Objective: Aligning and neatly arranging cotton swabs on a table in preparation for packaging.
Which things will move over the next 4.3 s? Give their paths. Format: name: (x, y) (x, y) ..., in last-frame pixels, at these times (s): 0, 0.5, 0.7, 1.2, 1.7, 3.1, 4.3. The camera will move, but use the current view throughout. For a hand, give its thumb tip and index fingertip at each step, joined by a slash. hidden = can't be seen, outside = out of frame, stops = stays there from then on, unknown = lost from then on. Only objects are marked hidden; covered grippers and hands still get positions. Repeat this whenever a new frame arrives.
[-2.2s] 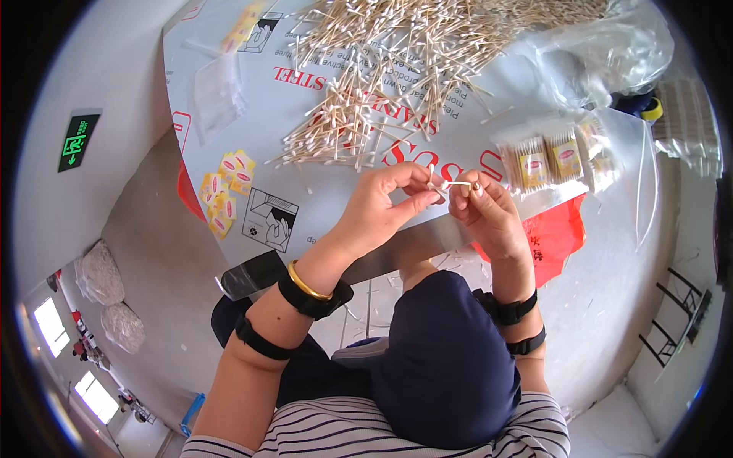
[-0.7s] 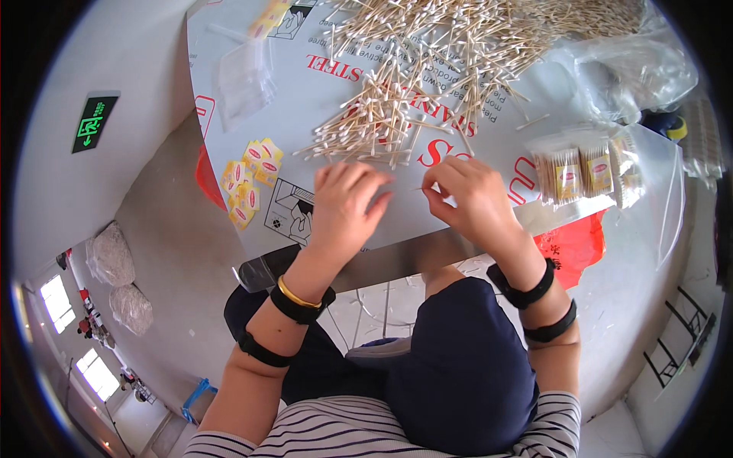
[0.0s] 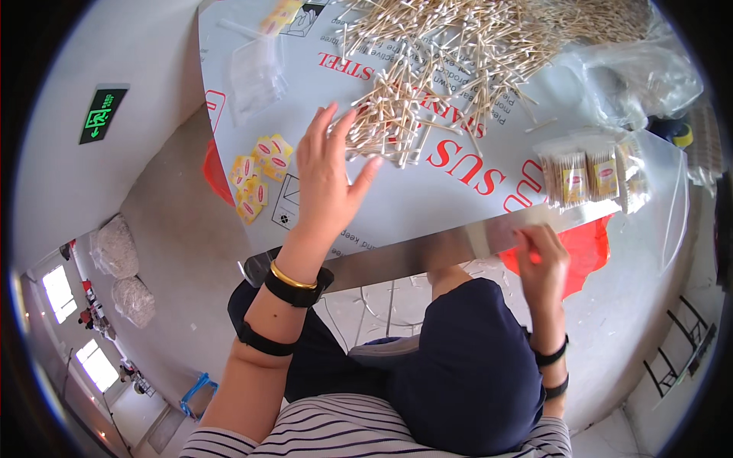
bunch of cotton swabs: (387, 120) (391, 112) (401, 113) (389, 123) (393, 120) (378, 131) (375, 130)
left hand: (378, 158)/(355, 112) (394, 117)/(373, 70) (403, 138)/(383, 83) (408, 160)/(375, 99) (404, 173)/(368, 107) (345, 164)/(330, 163) (328, 170)/(324, 172)
right hand: (519, 237)/(521, 232) (419, 172)/(401, 147) (414, 177)/(397, 146) (396, 121)/(382, 80) unknown

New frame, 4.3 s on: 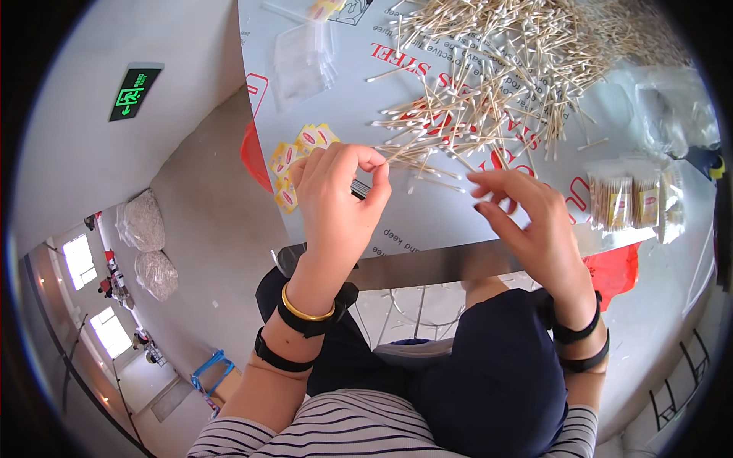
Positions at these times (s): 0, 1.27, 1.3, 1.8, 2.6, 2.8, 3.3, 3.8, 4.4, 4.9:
single cotton swab: hidden hidden hidden hidden hidden hidden hidden (426, 98) (528, 236) hidden
left hand: (377, 169)/(374, 171) (407, 127)/(408, 109) (408, 124)/(408, 109) (431, 166)/(432, 163) (471, 232)/(469, 209) (406, 144)/(406, 133) (418, 115)/(417, 101) (412, 109)/(412, 100) (395, 98)/(389, 72) (418, 106)/(419, 85)
right hand: (480, 208)/(472, 186) (514, 216)/(516, 203) (508, 208)/(510, 195) (487, 181)/(493, 161) (545, 283)/(546, 276) (609, 293)/(614, 289) (517, 263)/(519, 262) (440, 104)/(440, 100) (549, 257)/(556, 253) (559, 288)/(562, 290)

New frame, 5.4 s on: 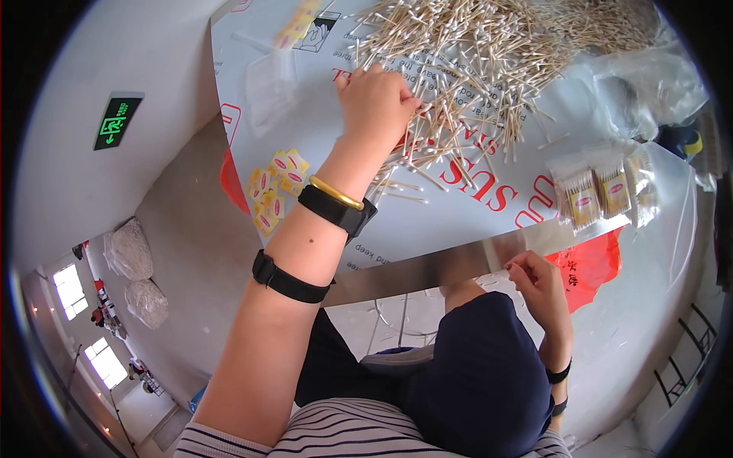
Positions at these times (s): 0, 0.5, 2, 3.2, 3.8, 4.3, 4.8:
bunch of cotton swabs: (418, 147) (418, 147) (430, 143) (410, 146) (395, 146) stops
left hand: (413, 101)/(402, 101) (419, 98)/(411, 96) (430, 125)/(433, 94) (381, 180)/(383, 120) (397, 175)/(365, 119) (407, 192)/(366, 124) (394, 164)/(371, 111)
right hand: (510, 268)/(511, 269) (509, 265)/(506, 267) (476, 216)/(483, 208) (458, 151)/(446, 108) (410, 184)/(414, 118) (422, 187)/(428, 120) (428, 191)/(421, 133)

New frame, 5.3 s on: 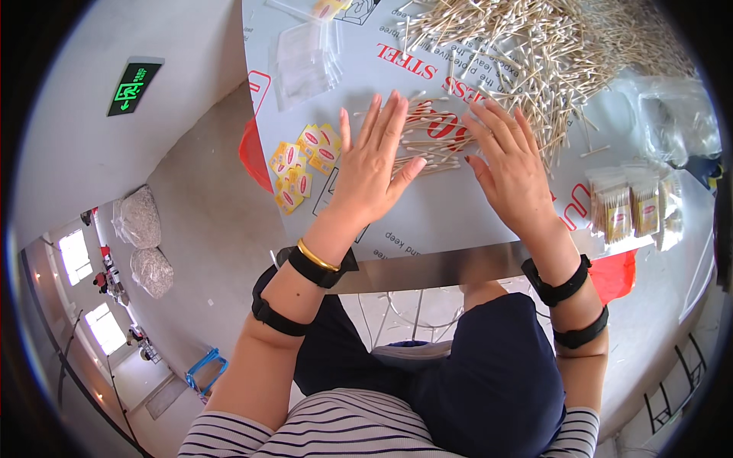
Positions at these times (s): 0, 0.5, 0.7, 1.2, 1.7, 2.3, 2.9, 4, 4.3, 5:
bunch of cotton swabs: (429, 137) (427, 139) (418, 142) (425, 141) (434, 144) (445, 136) (439, 138) (412, 150) (404, 152) (396, 151)
left hand: (426, 160)/(408, 100) (408, 137)/(406, 100) (360, 134)/(377, 112) (393, 131)/(409, 99) (435, 184)/(436, 133) (454, 169)/(427, 98) (452, 165)/(425, 93) (423, 170)/(392, 107) (415, 181)/(387, 122) (403, 179)/(369, 122)
right hand: (477, 155)/(468, 115) (481, 155)/(471, 130) (478, 157)/(469, 143) (476, 158)/(463, 135) (466, 152)/(461, 137) (502, 160)/(500, 131) (464, 191)/(467, 132) (407, 186)/(430, 112) (407, 180)/(417, 111) (398, 191)/(410, 117)

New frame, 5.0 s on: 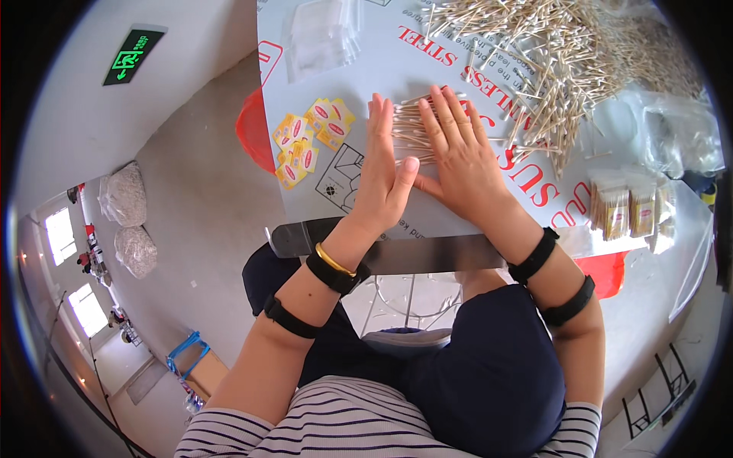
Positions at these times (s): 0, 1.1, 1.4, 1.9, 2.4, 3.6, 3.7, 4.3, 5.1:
single cotton swab: hidden hidden hidden hidden hidden hidden hidden (453, 175) (460, 203)
left hand: (417, 159)/(385, 100) (411, 100)/(433, 73) (399, 90)/(408, 80) (401, 84)/(403, 80) (407, 167)/(406, 161) (419, 185)/(419, 178) (419, 182)/(418, 175) (423, 186)/(422, 181) (432, 182)/(432, 175)
right hand: (405, 173)/(425, 99) (490, 145)/(489, 101) (519, 143)/(515, 131) (508, 141)/(507, 133) (462, 184)/(463, 172) (579, 281)/(583, 278) (561, 267)/(564, 262) (479, 183)/(485, 178) (480, 198)/(482, 193)

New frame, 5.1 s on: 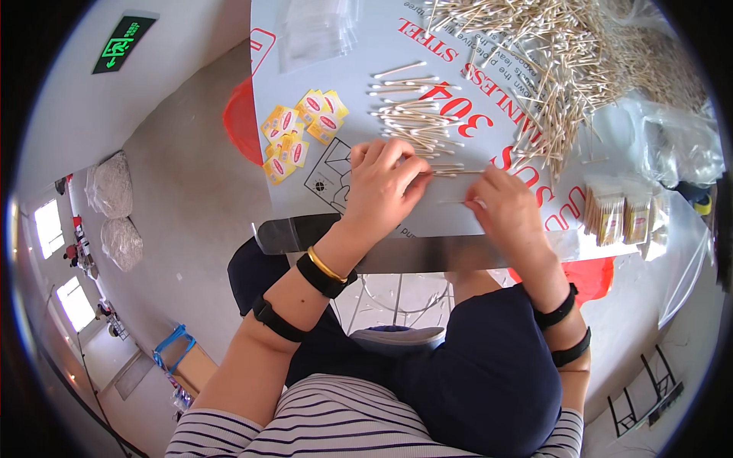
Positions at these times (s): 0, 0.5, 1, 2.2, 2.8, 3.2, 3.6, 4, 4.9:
bunch of cotton swabs: (415, 119) (401, 125) (415, 115) (434, 118) (409, 114) (417, 114) (414, 113) (407, 114) (420, 118)
left hand: (425, 181)/(426, 173) (377, 91)/(374, 63) (412, 90)/(428, 60) (423, 119)/(415, 66) (390, 140)/(372, 90) (409, 144)/(413, 103) (408, 148)/(412, 109) (404, 145)/(396, 105) (399, 145)/(399, 122)
right hand: (474, 199)/(476, 194) (400, 196)/(413, 119) (408, 184)/(405, 115) (428, 175)/(450, 112) (398, 153)/(410, 85) (411, 113)/(421, 56) (409, 132)/(424, 70) (402, 131)/(413, 66) (452, 111)/(443, 102)

